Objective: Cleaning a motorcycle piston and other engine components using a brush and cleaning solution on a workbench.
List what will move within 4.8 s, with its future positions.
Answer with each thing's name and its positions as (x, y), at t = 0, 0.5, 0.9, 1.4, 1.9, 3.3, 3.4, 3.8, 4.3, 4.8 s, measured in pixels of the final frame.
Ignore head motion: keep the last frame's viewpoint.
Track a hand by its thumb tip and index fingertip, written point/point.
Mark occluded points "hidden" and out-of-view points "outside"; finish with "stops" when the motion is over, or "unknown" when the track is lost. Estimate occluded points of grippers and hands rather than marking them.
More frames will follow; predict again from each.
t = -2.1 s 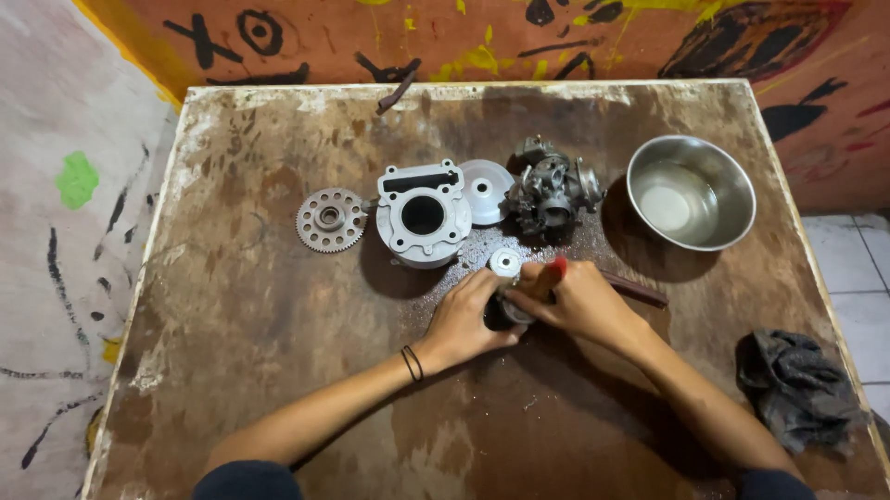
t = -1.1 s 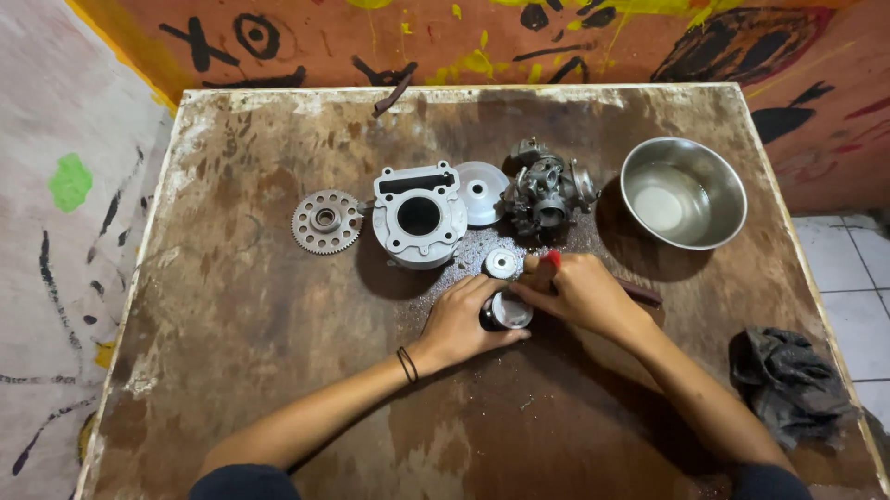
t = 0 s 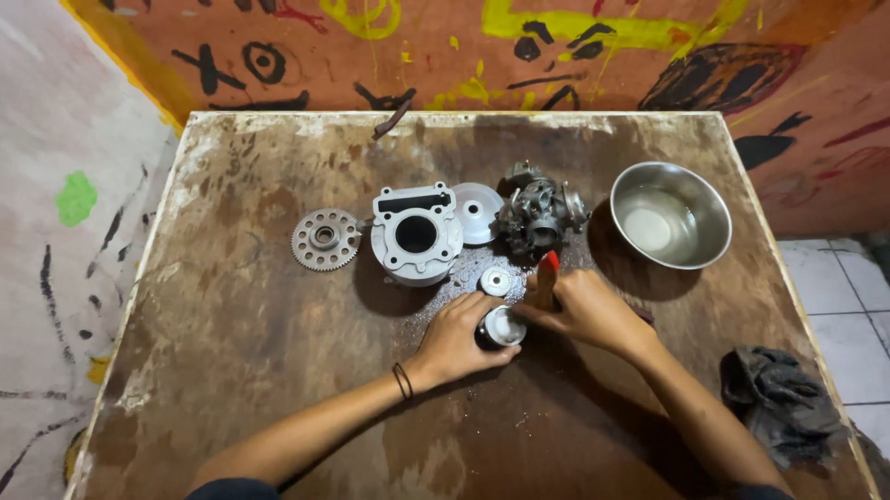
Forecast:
paintbrush with red-tipped wooden handle: (544, 285) (535, 291) (538, 285) (531, 298) (531, 308) (536, 293) (535, 291) (533, 289) (537, 287) (532, 308)
right hand: (522, 318)/(545, 310) (518, 331)/(529, 317) (519, 326)/(535, 316) (512, 329)/(534, 325) (505, 324)/(528, 316) (508, 321)/(526, 312) (507, 323)/(520, 312) (508, 316)/(523, 309) (510, 323)/(525, 311) (505, 334)/(520, 320)

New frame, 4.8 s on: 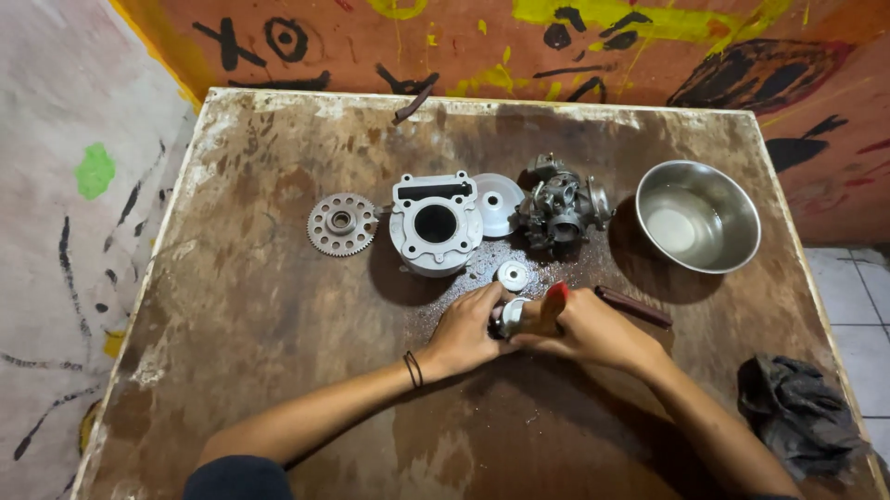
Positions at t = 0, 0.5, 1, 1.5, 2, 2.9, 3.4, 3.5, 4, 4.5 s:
paintbrush with red-tipped wooden handle: (547, 308) (537, 306) (545, 291) (541, 297) (540, 311) (537, 302) stops
right hand: (519, 334)/(534, 319) (514, 320)/(537, 312) (514, 307)/(533, 305) (513, 318)/(536, 313) (513, 325)/(529, 318) (514, 324)/(527, 314) (515, 313)/(531, 305) (516, 312)/(528, 305) (515, 312)/(535, 308) (510, 324)/(529, 317)

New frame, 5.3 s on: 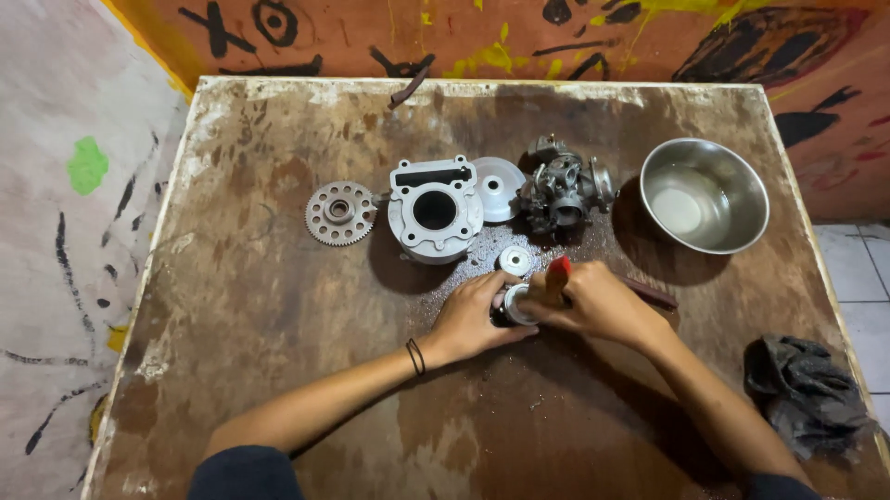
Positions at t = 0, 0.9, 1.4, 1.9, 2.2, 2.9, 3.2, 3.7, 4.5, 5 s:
paintbrush with red-tipped wooden handle: (549, 286) (538, 300) (538, 302) (543, 284) (545, 278) (532, 297) (515, 301) (549, 292) (545, 268) (561, 306)
right hand: (524, 299)/(548, 291) (525, 324)/(544, 313) (531, 317)/(537, 300) (528, 308)/(561, 301) (528, 302)/(551, 292) (512, 301)/(530, 294) (507, 308)/(520, 295) (524, 307)/(550, 305) (525, 295)/(543, 293) (531, 309)/(554, 309)

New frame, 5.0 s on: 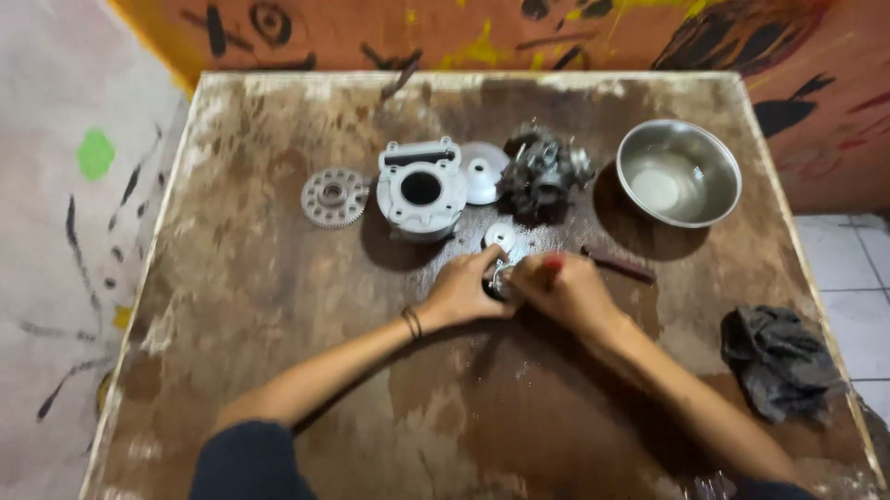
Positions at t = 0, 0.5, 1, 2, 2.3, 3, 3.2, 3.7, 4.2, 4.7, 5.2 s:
small metal piston: (501, 282) (501, 308) (499, 278) (496, 290) (497, 284) (497, 291) (496, 289) (492, 296) (494, 302) (499, 299) (502, 294)
paintbrush with red-tipped wooden handle: (538, 275) (524, 279) (548, 265) (531, 276) (518, 253) (510, 258) (511, 260) (516, 264) (515, 260) (517, 249) (525, 237)
left hand: (516, 308)/(506, 262) (512, 322)/(503, 277) (504, 297)/(498, 246) (503, 307)/(500, 264) (507, 308)/(505, 264) (509, 310)/(502, 264) (508, 309)/(504, 265) (506, 319)/(500, 271) (508, 321)/(507, 270) (506, 323)/(506, 265) (509, 323)/(502, 274)
right hand: (511, 278)/(532, 279) (505, 284)/(524, 281) (514, 266)/(535, 269) (503, 274)/(511, 264) (501, 276)/(501, 264) (497, 277)/(496, 266) (497, 278)/(496, 269) (496, 291)/(495, 280) (496, 292)/(494, 279) (496, 278)/(506, 271) (504, 275)/(503, 261)

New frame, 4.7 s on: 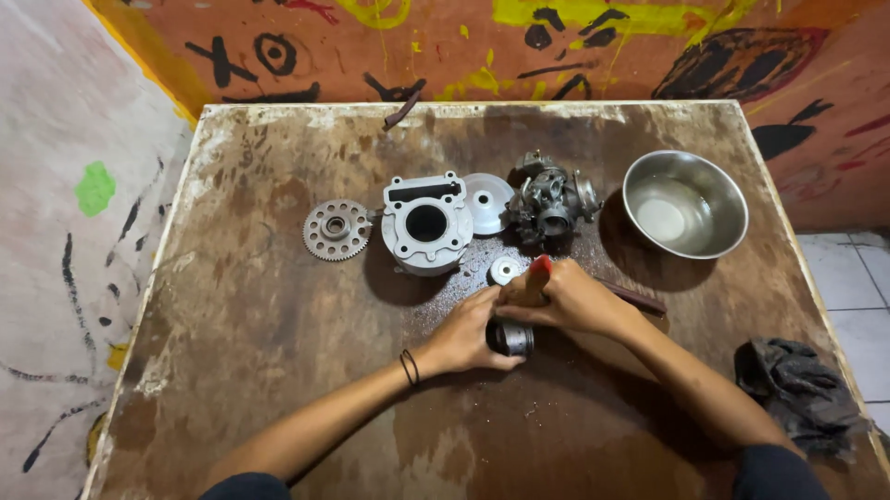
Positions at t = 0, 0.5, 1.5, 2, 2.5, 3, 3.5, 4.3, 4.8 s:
small metal piston: (510, 336) (513, 330) (499, 319) (502, 331) (502, 330) (500, 320) (499, 321) (503, 317) (514, 321)
paintbrush with red-tipped wooden handle: (528, 286) (537, 274) (538, 285) (526, 318) (525, 327) (521, 319) (525, 311) (550, 284) (561, 276)
left hand: (518, 361)/(517, 301) (521, 361)/(512, 309) (522, 345)/(515, 301) (521, 350)/(514, 303) (528, 347)/(517, 295) stops
right hand: (508, 317)/(518, 309) (516, 314)/(514, 298) (516, 326)/(512, 314) (518, 341)/(518, 325) (536, 334)/(515, 313) (525, 331)/(517, 313) (527, 325)/(520, 309) (527, 325)/(515, 296) (537, 301)/(523, 269)

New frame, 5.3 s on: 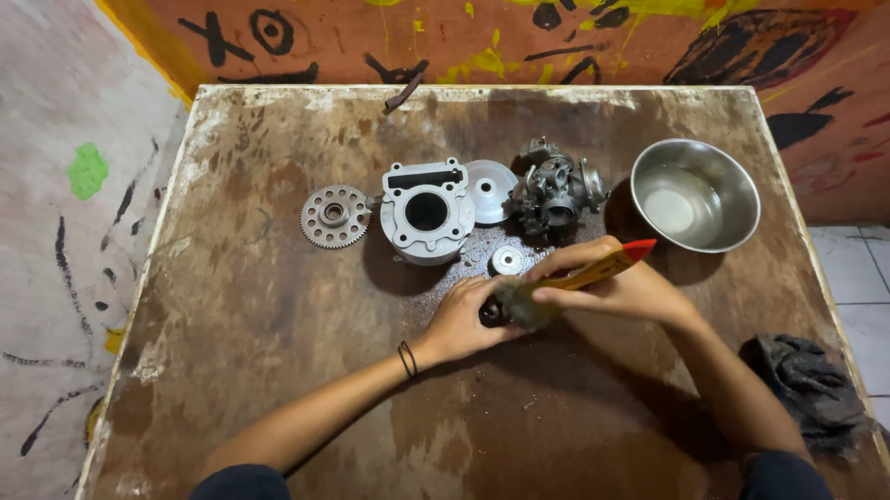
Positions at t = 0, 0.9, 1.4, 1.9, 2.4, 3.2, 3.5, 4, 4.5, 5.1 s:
paintbrush with red-tipped wooden handle: (574, 278) (575, 289) (567, 299) (566, 287) (570, 279) (575, 276) (569, 267) (568, 287) (568, 274) (573, 281)
right hand: (537, 306)/(529, 284) (545, 319)/(541, 300) (539, 328)/(533, 306) (535, 303)/(538, 296) (531, 301)/(532, 292) (532, 300)/(530, 294) (533, 298)/(540, 293) (532, 313)/(535, 309) (528, 301)/(531, 298) (535, 302)/(540, 302)

